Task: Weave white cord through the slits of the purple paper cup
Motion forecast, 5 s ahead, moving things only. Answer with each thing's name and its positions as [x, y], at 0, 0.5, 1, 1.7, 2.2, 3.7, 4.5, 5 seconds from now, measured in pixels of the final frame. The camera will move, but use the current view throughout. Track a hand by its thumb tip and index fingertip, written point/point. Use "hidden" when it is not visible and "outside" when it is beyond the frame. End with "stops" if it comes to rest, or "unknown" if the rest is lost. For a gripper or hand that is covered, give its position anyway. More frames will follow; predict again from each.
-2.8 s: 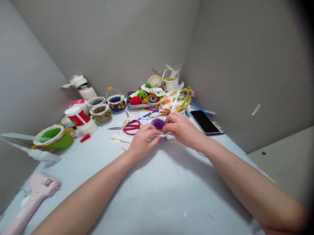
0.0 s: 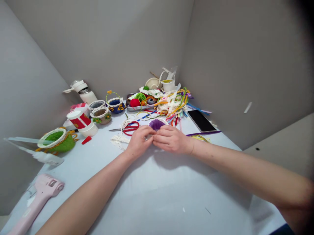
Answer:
thin white cord: hidden [159, 137] [156, 135] [155, 160] hidden [157, 144] [159, 144] [160, 143]
right hand: [156, 143]/[157, 143] [166, 146]/[159, 146] [162, 139]/[159, 139] [138, 226]/[143, 230] unknown

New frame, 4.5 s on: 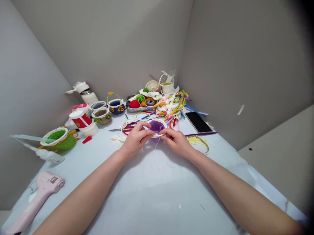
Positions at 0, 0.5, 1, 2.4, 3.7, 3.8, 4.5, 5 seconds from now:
thin white cord: [157, 144] [158, 142] [158, 142] [159, 143] [161, 139] [161, 139] [165, 140] [163, 141]
left hand: [151, 135]/[155, 135] [155, 136]/[156, 136] [157, 137]/[159, 134] [157, 135]/[159, 135] [159, 136]/[160, 137] [159, 136]/[160, 137] [159, 137]/[161, 137] [157, 135]/[159, 136]
right hand: [161, 137]/[159, 136] [163, 137]/[160, 133] [161, 137]/[158, 136] [166, 137]/[163, 138] [164, 139]/[162, 141] [164, 138]/[162, 142] [160, 136]/[168, 134] [157, 128]/[158, 132]

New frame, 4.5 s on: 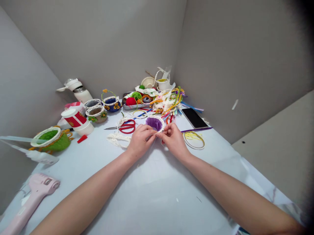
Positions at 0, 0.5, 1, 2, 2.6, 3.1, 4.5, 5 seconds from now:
thin white cord: [161, 137] [160, 138] [165, 115] [164, 110] [184, 104] [187, 108] [156, 131] [152, 132]
left hand: [156, 134]/[158, 134] [154, 132]/[156, 133] [153, 132]/[155, 132] [153, 133]/[156, 133] [153, 132]/[156, 132] [153, 132]/[155, 132] [151, 132]/[153, 131] [148, 130]/[152, 131]
right hand: [157, 133]/[165, 131] [154, 125]/[155, 129] [182, 83]/[185, 84] [175, 94]/[173, 95] [204, 86]/[202, 87] [198, 96]/[195, 95] [156, 132]/[154, 130] [156, 132]/[153, 132]

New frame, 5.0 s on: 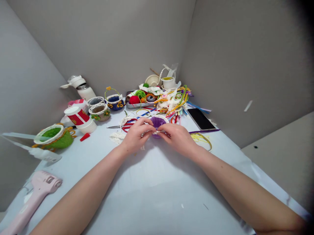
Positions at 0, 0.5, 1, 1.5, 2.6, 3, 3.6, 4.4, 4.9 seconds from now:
thin white cord: [157, 133] [159, 132] [162, 130] [163, 128] [161, 131] [161, 132] [159, 130] [156, 130] [151, 136]
right hand: [160, 133]/[157, 133] [160, 134]/[158, 131] [164, 133]/[161, 126] [169, 122]/[162, 121] [167, 125]/[162, 130] [165, 127]/[162, 131] [158, 125]/[158, 130] [159, 125]/[155, 129] [143, 167]/[141, 171]

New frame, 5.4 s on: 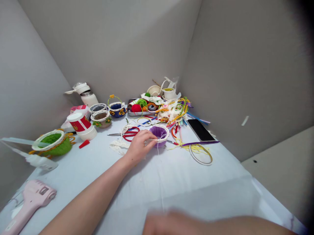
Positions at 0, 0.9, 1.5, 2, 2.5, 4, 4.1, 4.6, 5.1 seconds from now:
purple cup with white rim: [159, 135] [159, 136] [161, 135] [160, 135] [160, 138] [163, 139] stops
thin white cord: [158, 157] [157, 161] [161, 150] [161, 150] [164, 151] [166, 157] [166, 157] [165, 157] [170, 154]
left hand: [156, 140]/[158, 141] [157, 142]/[159, 142] [158, 142]/[160, 140] [154, 143]/[156, 135] [151, 140]/[157, 141] [163, 147]/[166, 146] stops
right hand: outside [166, 232]/[165, 232] [166, 150]/[169, 154] [164, 143]/[160, 138] [167, 143]/[163, 143] [167, 147]/[166, 147] [167, 148]/[166, 146] [167, 148]/[165, 147] [178, 138]/[172, 136]

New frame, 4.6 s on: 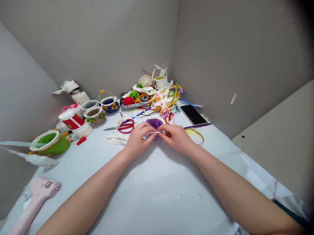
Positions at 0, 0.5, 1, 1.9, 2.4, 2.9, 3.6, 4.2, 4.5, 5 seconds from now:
thin white cord: [158, 142] [160, 139] [158, 136] [159, 140] [158, 142] [157, 143] [158, 142] [156, 139] [155, 137] [153, 124]
left hand: [156, 133]/[158, 132] [155, 133]/[156, 133] [154, 133]/[156, 133] [155, 133]/[156, 132] [155, 133]/[156, 132] [156, 133]/[156, 134] [155, 133]/[157, 133] [152, 132]/[154, 131] [150, 130]/[152, 130] [152, 132]/[153, 132]
right hand: [159, 134]/[157, 133] [168, 123]/[162, 122] [164, 122]/[160, 126] [165, 134]/[161, 135] [164, 135]/[161, 135] [162, 136]/[161, 138] [161, 126]/[161, 125] [152, 120]/[152, 124] [151, 120]/[149, 124] [154, 100]/[155, 103]

